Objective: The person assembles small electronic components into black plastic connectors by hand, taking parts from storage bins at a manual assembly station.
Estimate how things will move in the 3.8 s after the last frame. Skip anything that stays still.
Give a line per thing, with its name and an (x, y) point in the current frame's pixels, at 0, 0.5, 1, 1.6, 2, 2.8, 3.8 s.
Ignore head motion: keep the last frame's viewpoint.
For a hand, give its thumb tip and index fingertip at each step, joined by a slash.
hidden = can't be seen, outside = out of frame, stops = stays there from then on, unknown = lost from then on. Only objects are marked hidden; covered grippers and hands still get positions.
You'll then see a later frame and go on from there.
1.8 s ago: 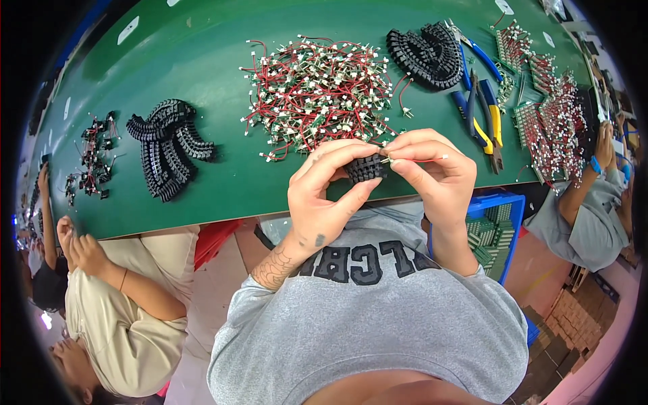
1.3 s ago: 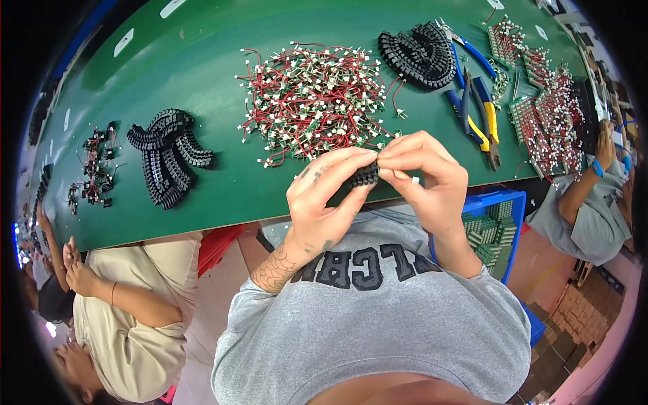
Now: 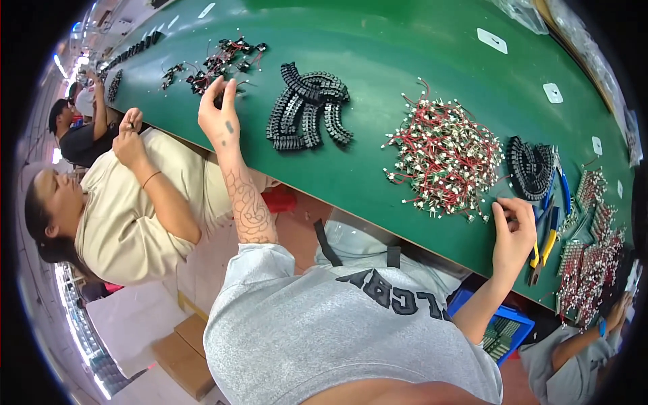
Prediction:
short stack of black connectors: (219, 101) (413, 193) (441, 214) (443, 216) (452, 212) hidden (455, 225)
small circuit board with red wire: hidden (485, 219) (460, 217) (456, 218) (490, 225) (214, 85) hidden
small circuit board with red wire: hidden hidden hidden hidden hidden (482, 218) (471, 229)
left hand: (225, 86)/(222, 86) (415, 214)/(424, 173) (443, 235)/(452, 203) (446, 234)/(456, 204) (459, 230)/(464, 212) (221, 87)/(220, 92) (452, 243)/(468, 212)
right hand: (499, 209)/(503, 203) (486, 218)/(490, 211) (461, 224)/(466, 215) (458, 223)/(462, 216) (481, 230)/(491, 223) (484, 225)/(490, 212) (471, 235)/(477, 226)

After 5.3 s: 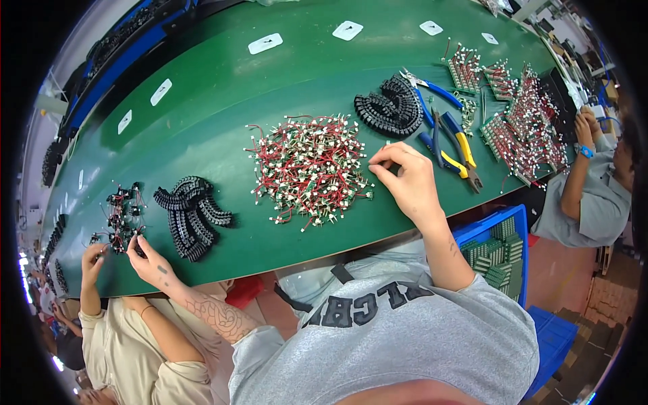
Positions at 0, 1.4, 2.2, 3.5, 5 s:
short stack of black connectors: (140, 249) (347, 202) (352, 207) (338, 225) (345, 250)
small circuit board with red wire: (369, 165) (364, 197) (364, 200) (364, 226) (368, 246)
left hand: (137, 242)/(131, 239) (358, 220)/(348, 188) (360, 223)/(348, 191) (353, 238)/(342, 207) (362, 246)/(361, 236)
right hand: (374, 168)/(377, 162) (375, 207)/(383, 202) (374, 211)/(401, 212) (373, 229)/(400, 234) (380, 245)/(390, 242)

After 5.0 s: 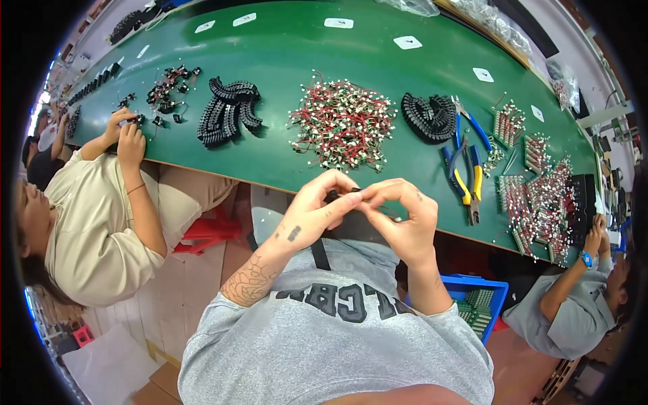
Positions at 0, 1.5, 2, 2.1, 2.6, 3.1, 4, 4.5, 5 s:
short stack of black connectors: (338, 195) (333, 147) (355, 147) (359, 149) (363, 155) (365, 158) (350, 150) hidden hidden
small circuit board with red wire: hidden (400, 117) (421, 130) (416, 139) (393, 153) (378, 156) (381, 157) hidden hidden
left hand: (354, 199)/(357, 192) (325, 160)/(339, 131) (350, 157)/(357, 133) (355, 159)/(362, 135) (359, 171)/(363, 140) (363, 174)/(366, 144) (355, 154)/(361, 136) (205, 100)/(214, 99) (268, 117)/(284, 118)
right hand: (369, 205)/(380, 202) (409, 126)/(408, 111) (410, 136)/(413, 122) (410, 145)/(415, 132) (391, 154)/(390, 146) (378, 161)/(381, 152) (379, 162)/(385, 150) (384, 186)/(389, 169) (383, 175)/(390, 150)

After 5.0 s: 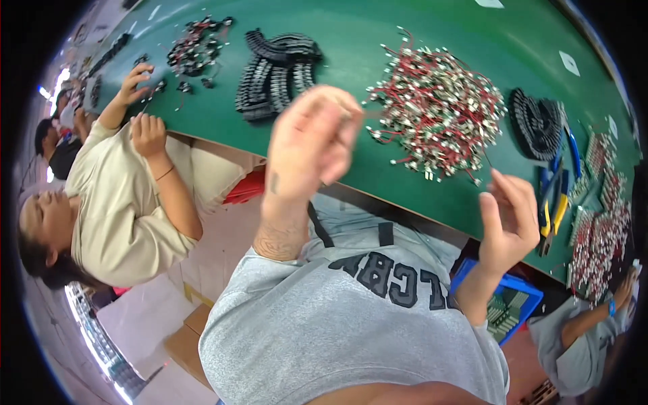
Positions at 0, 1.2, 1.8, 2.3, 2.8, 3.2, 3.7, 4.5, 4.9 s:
short stack of black connectors: hidden (397, 192) hidden hidden hidden hidden (368, 210) (410, 190) (430, 179)
small circuit board with red wire: hidden (531, 167) (474, 218) (464, 209) (460, 210) (452, 194) (416, 207) (460, 197) (472, 191)
single black connector: hidden (457, 219) (459, 208) (459, 208) (455, 209) (445, 199) (417, 225) (470, 195) (483, 186)
left hand: (336, 104)/(360, 105) (439, 193)/(444, 171) (449, 220)/(456, 201) (448, 216)/(452, 203) (448, 212)/(454, 201) (442, 205)/(440, 193) (399, 221)/(400, 205) (445, 201)/(451, 187) (462, 193)/(468, 183)
right hand: (476, 195)/(494, 171) (526, 174)/(535, 167) (474, 226)/(478, 221) (469, 220)/(469, 213) (466, 215)/(465, 210) (477, 198)/(478, 188) (487, 184)/(488, 177) (457, 207)/(461, 195) (471, 203)/(478, 196)

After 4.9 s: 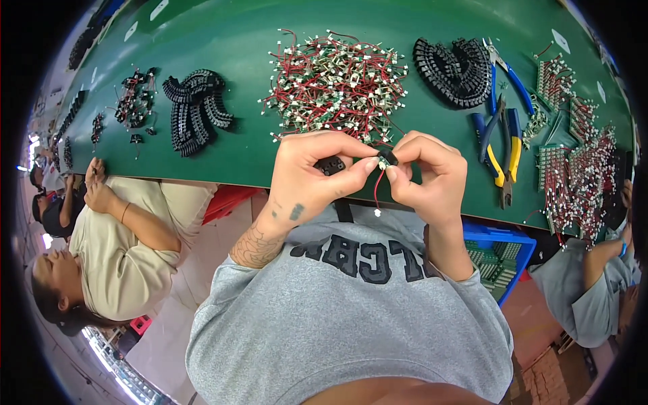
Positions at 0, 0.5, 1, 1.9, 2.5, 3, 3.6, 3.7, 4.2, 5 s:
short stack of black connectors: (329, 165) hidden hidden (312, 155) (341, 157) (343, 168) (355, 184) (355, 181) (239, 132) hidden
small circuit board with red wire: (383, 163) (199, 112) (156, 129) hidden hidden hidden hidden hidden hidden hidden
single black connector: (388, 156) (200, 110) (150, 132) hidden hidden hidden hidden hidden hidden hidden
small circuit board with red wire: hidden (402, 147) (431, 141) (371, 159) (356, 158) (362, 162) (362, 184) (360, 180) (247, 129) hidden
left hand: (368, 169)/(372, 157) (191, 125)/(190, 114) (152, 134)/(155, 139) (313, 178)/(315, 135) (339, 182)/(336, 140) (341, 192)/(342, 152) (352, 196)/(354, 167) (353, 195)/(357, 166) (238, 143)/(231, 117) (202, 86)/(199, 66)
right hand: (389, 174)/(392, 166) (401, 159)/(406, 144) (436, 148)/(434, 137) (367, 171)/(365, 157) (357, 168)/(354, 157) (364, 173)/(360, 164) (363, 194)/(360, 185) (362, 194)/(359, 183) (404, 185)/(406, 161) (421, 122)/(421, 113)

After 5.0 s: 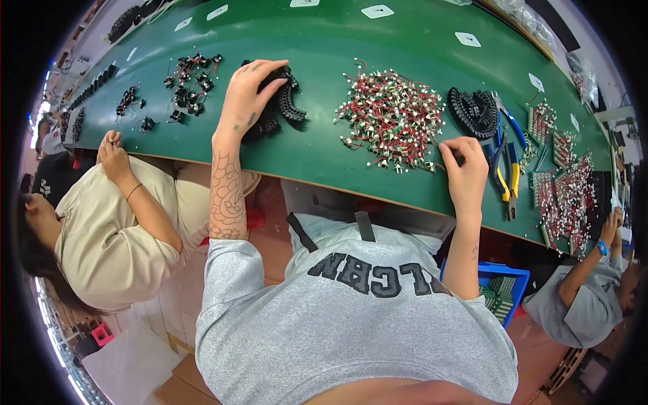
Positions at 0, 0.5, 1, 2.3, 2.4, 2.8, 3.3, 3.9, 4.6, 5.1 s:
long strip of black connectors: (273, 76) (298, 97) (381, 129) (400, 136) (403, 135) (411, 140) (417, 173) (394, 209) (386, 248) (374, 230)
left hand: (280, 79)/(285, 61) (257, 58)/(275, 38) (349, 102)/(362, 92) (393, 139)/(386, 101) (397, 140)/(390, 100) (392, 141)/(394, 114) (393, 176)/(400, 148) (382, 222)/(408, 216) (387, 230)/(407, 241) (374, 233)/(397, 227)
right hand: (448, 150)/(448, 143) (399, 155)/(404, 117) (386, 160)/(393, 130) (400, 169)/(406, 141) (402, 170)/(408, 142) (408, 168)/(414, 136) (421, 195)/(419, 158) (410, 225)/(409, 190) (415, 255)/(409, 232) (435, 178)/(436, 168)

